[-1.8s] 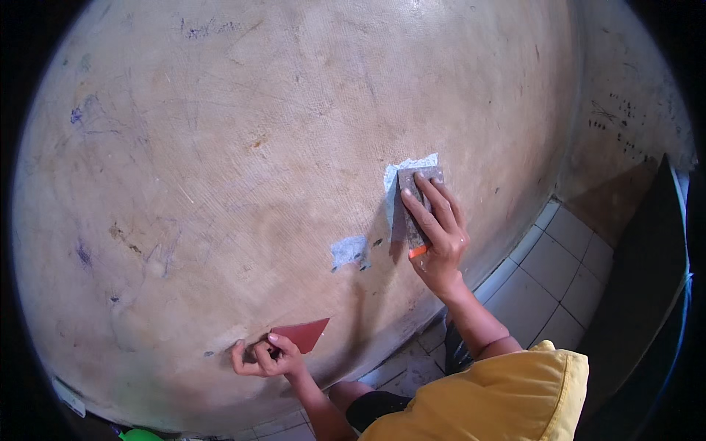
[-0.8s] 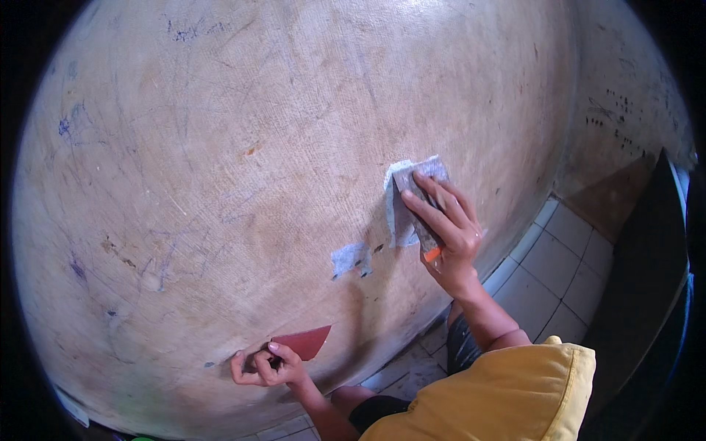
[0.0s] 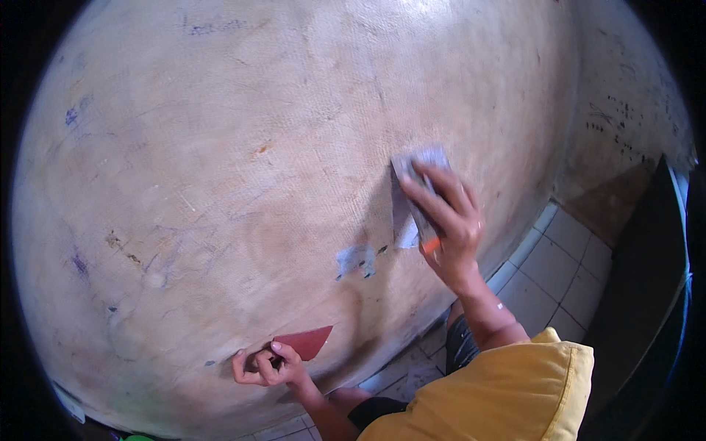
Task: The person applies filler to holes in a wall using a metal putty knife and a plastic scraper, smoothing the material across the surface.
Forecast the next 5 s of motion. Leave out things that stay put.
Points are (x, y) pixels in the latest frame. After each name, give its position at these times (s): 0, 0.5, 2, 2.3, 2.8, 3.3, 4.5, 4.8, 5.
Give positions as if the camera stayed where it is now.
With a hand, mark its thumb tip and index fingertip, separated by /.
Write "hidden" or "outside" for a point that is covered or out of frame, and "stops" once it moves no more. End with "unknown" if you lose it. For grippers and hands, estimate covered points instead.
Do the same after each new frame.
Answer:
metal putty knife with orange grip: (426, 194) (428, 202) (436, 206) (437, 210) (442, 197) (441, 198) (443, 201) (441, 194) (442, 203)
right hand: (409, 218)/(406, 183) (412, 220)/(409, 192) (421, 226)/(419, 195) (421, 224)/(420, 195) (429, 215)/(426, 186) (427, 213)/(427, 185) (427, 214)/(429, 182) (428, 211)/(427, 180) (431, 220)/(429, 191)

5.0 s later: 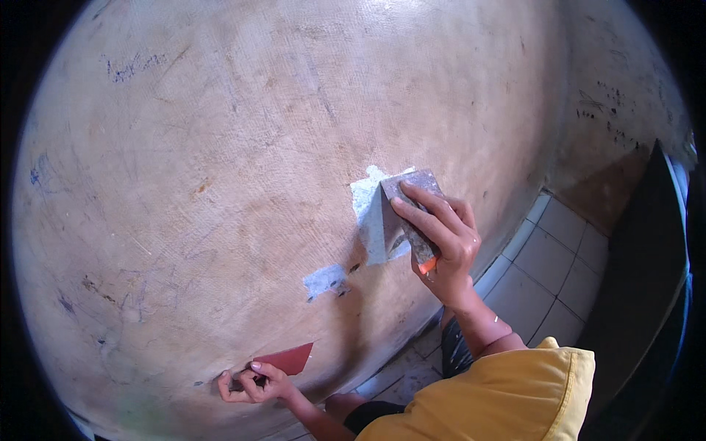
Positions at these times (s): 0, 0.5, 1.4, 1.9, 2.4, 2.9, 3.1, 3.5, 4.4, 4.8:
metal putty knife with orange grip: (417, 215) (406, 207) (405, 223) (411, 218) (402, 224) (439, 241) (434, 290) (448, 323) (443, 246) (415, 215)
red plastic scraper: (282, 359) (283, 359) (284, 360) (283, 361) (282, 361) (282, 375) (323, 384) (362, 392) (384, 425) (393, 409)
left hand: (248, 365)/(255, 374) (247, 364)/(255, 372) (249, 362)/(258, 373) (248, 365)/(254, 373) (248, 364)/(256, 374) (253, 377)/(266, 392) (289, 376)/(296, 381) (349, 369)/(344, 374) (371, 411)/(364, 429) (381, 394)/(374, 412)
right hand: (406, 233)/(400, 204) (391, 231)/(385, 204) (395, 243)/(383, 214) (398, 240)/(391, 213) (387, 240)/(383, 208) (429, 240)/(426, 220) (435, 293)/(429, 283) (453, 328)/(443, 318) (440, 241)/(472, 229) (412, 216)/(443, 196)

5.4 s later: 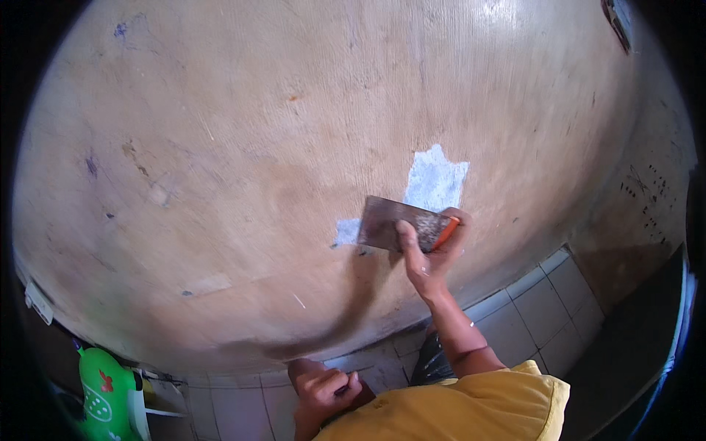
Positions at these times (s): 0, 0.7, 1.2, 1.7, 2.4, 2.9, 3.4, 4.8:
metal putty knife with orange grip: (405, 225) (466, 252) (464, 247) (464, 249) (465, 267) (430, 277) (429, 280) (441, 283)
red plastic scraper: (359, 395) (360, 392) (364, 396) (367, 393) (320, 357) (295, 335) hidden (382, 375)
left hand: (354, 374)/(340, 387) (359, 379)/(344, 385) (363, 378)/(343, 389) (365, 375)/(346, 388) (338, 348)/(328, 360) (283, 316)/(289, 327) (283, 322)/(287, 338) (388, 346)/(383, 335)
right hand: (408, 223)/(446, 211) (465, 253)/(488, 235) (459, 244)/(491, 228) (463, 244)/(490, 230) (468, 251)/(471, 248) (433, 274)/(451, 265) (437, 280)/(454, 271) (451, 279)/(454, 268)

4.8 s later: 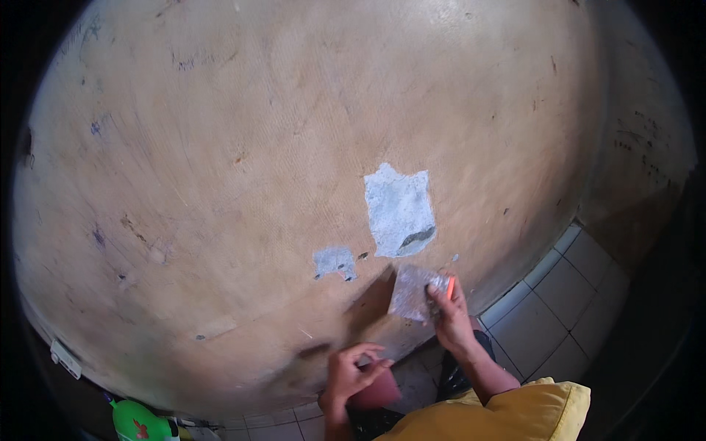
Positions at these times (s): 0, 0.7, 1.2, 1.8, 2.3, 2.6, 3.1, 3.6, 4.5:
metal putty knife with orange grip: (420, 294) (410, 327) (416, 233) (392, 229) (387, 226) (390, 216) (388, 220) (390, 216) (393, 206)
red plastic scraper: (374, 388) (382, 387) (318, 366) (298, 322) (295, 321) (295, 319) (301, 322) (285, 333) (281, 326)
left hand: (377, 359)/(372, 349) (390, 350)/(389, 352) (311, 338)/(300, 333) (277, 321)/(277, 323) (271, 323)/(276, 322) (269, 322)/(275, 324) (269, 320)/(275, 323) (248, 318)/(256, 327) (237, 318)/(247, 328)
right hand: (428, 290)/(433, 276) (420, 321)/(405, 312) (427, 251)/(411, 215) (380, 253)/(372, 214) (379, 246)/(368, 210) (380, 240)/(369, 202) (378, 238)/(370, 202) (384, 222)/(374, 196) (385, 228)/(376, 199)

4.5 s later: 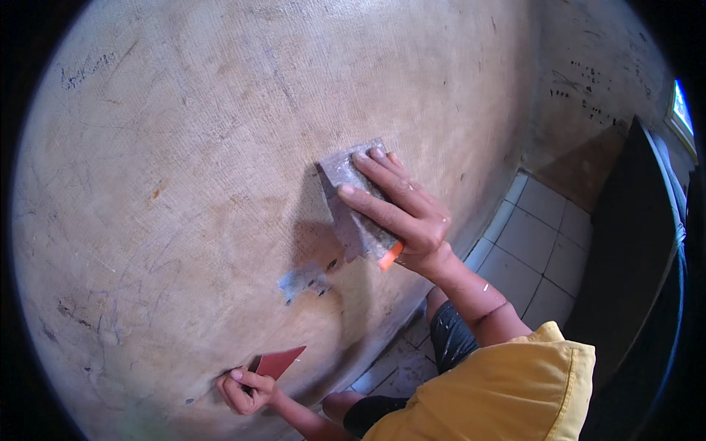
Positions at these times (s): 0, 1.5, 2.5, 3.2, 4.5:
metal putty knife with orange grip: (363, 198) (363, 213) (365, 207) (367, 202) (382, 183)
right hand: (358, 225)/(345, 195) (358, 235)/(344, 209) (359, 236)/(346, 207) (362, 224)/(345, 195) (380, 205)/(354, 187)

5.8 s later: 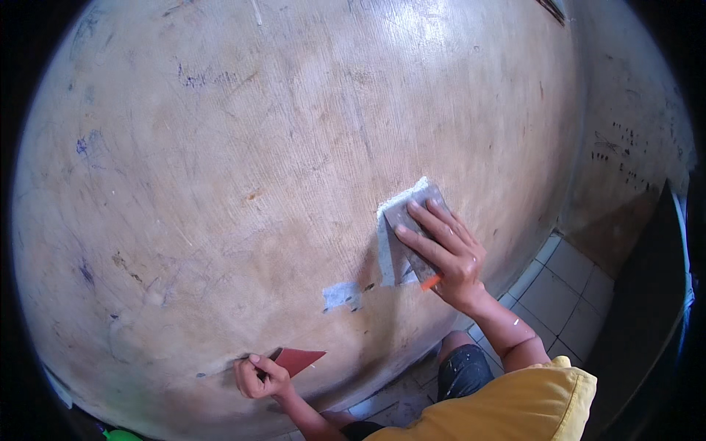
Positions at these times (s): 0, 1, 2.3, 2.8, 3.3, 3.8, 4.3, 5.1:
metal putty knife with orange grip: (420, 233) (403, 216) (482, 223) (416, 231) (424, 222) (419, 224) (425, 230) (434, 246)
red plastic scraper: (295, 361) (296, 360) (296, 360) (280, 392) (281, 384) stops
left hand: (247, 354)/(260, 368) (250, 354)/(261, 366) (251, 352)/(259, 364) (251, 372)/(208, 378) (251, 368)/(209, 374) (250, 369)/(208, 374) (253, 371)/(209, 375) (246, 372)/(207, 376)
right hand: (410, 251)/(400, 225) (389, 241)/(388, 215) (467, 224)/(473, 202) (419, 222)/(438, 214) (425, 215)/(445, 208) (410, 227)/(433, 214) (424, 224)/(446, 217) (423, 245)/(443, 239)

